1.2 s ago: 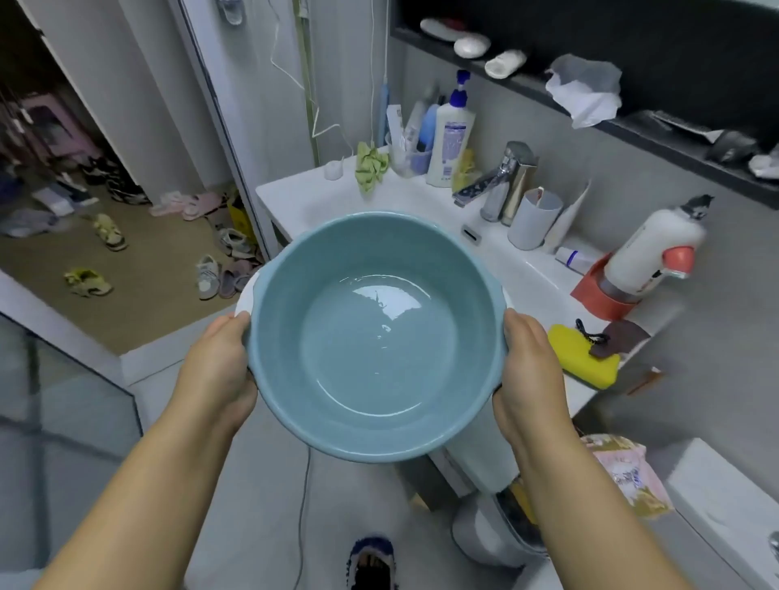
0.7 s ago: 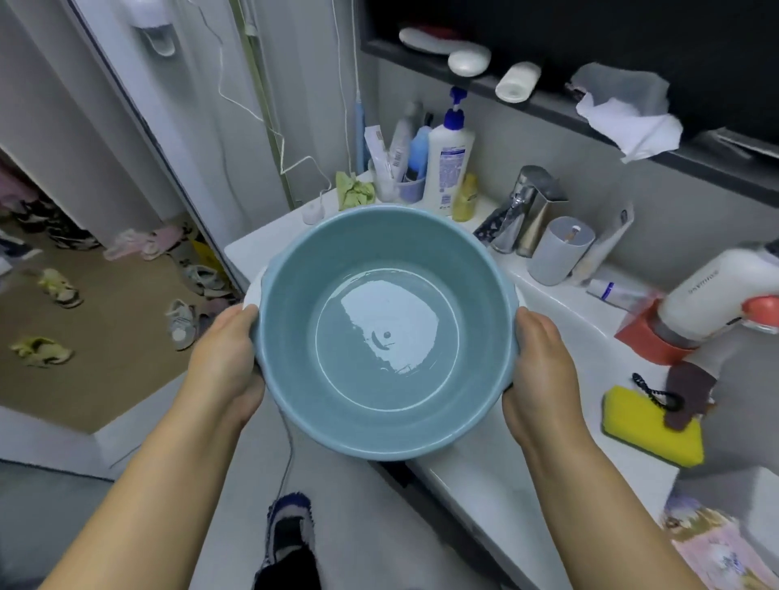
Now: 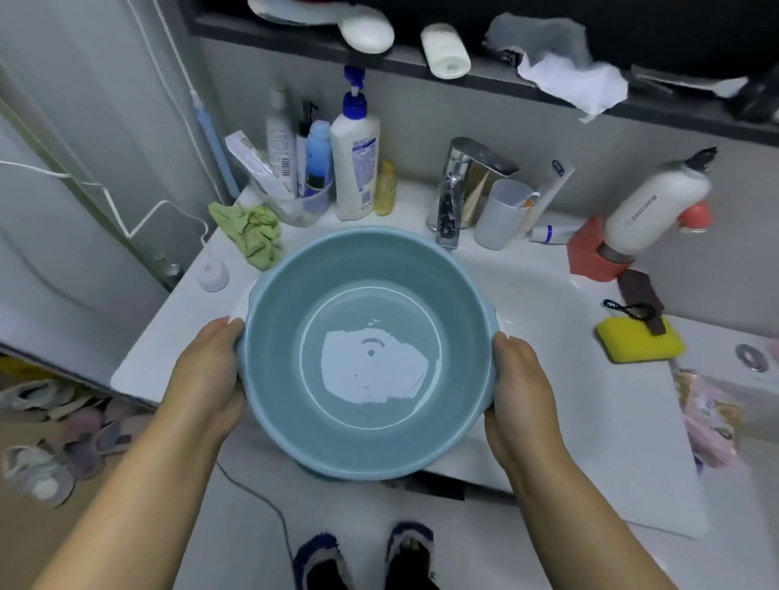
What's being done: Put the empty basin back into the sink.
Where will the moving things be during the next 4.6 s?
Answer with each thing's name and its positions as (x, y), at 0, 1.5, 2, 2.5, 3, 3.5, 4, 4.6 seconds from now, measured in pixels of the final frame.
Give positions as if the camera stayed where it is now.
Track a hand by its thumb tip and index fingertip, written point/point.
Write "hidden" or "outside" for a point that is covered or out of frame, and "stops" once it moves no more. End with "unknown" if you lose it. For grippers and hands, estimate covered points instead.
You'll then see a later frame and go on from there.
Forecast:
teal plastic basin: (369, 353) (407, 306) (414, 318) (419, 321) (416, 319) (413, 318) (408, 322) (407, 324)
left hand: (242, 320)/(252, 329) (342, 271)/(344, 276) (351, 283)/(358, 293) (353, 293)/(360, 295) (348, 295)/(356, 295) (346, 296)/(353, 296) (340, 299)/(348, 298) (338, 295)/(344, 300)
right hand: (491, 338)/(477, 356) (493, 317)/(501, 327) (506, 323)/(511, 336) (507, 326)/(511, 336) (504, 324)/(509, 333) (501, 319)/(504, 333) (496, 324)/(497, 336) (492, 328)/(494, 334)

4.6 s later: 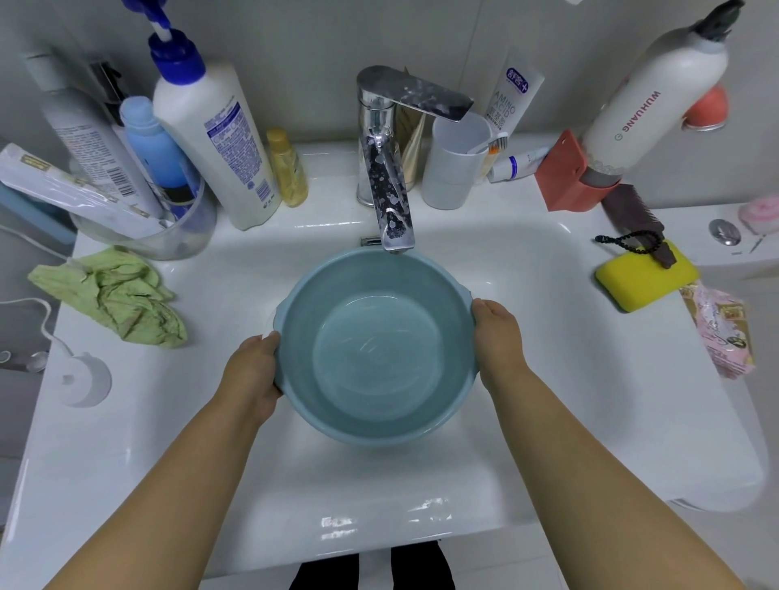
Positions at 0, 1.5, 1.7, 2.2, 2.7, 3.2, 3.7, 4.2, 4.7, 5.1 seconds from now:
teal plastic basin: (376, 344) (394, 342) (393, 341) (392, 341) (401, 339) (402, 338) (401, 338) (401, 338) (400, 337) (401, 347)
left hand: (276, 335)/(286, 336) (300, 344)/(301, 348) (298, 346)/(304, 353) (295, 348)/(300, 351) (317, 368)/(313, 371) (319, 371)/(324, 362) (320, 379)/(325, 362) (320, 379)/(321, 361) (322, 380)/(320, 362) (314, 376)/(314, 390)
right hand: (478, 313)/(484, 325) (489, 327)/(496, 333) (487, 325)/(494, 329) (493, 334)/(501, 325) (494, 351)/(499, 362) (497, 347)/(490, 345) (499, 352)/(493, 366) (497, 352)/(493, 361) (497, 351)/(492, 358) (495, 353)/(502, 372)

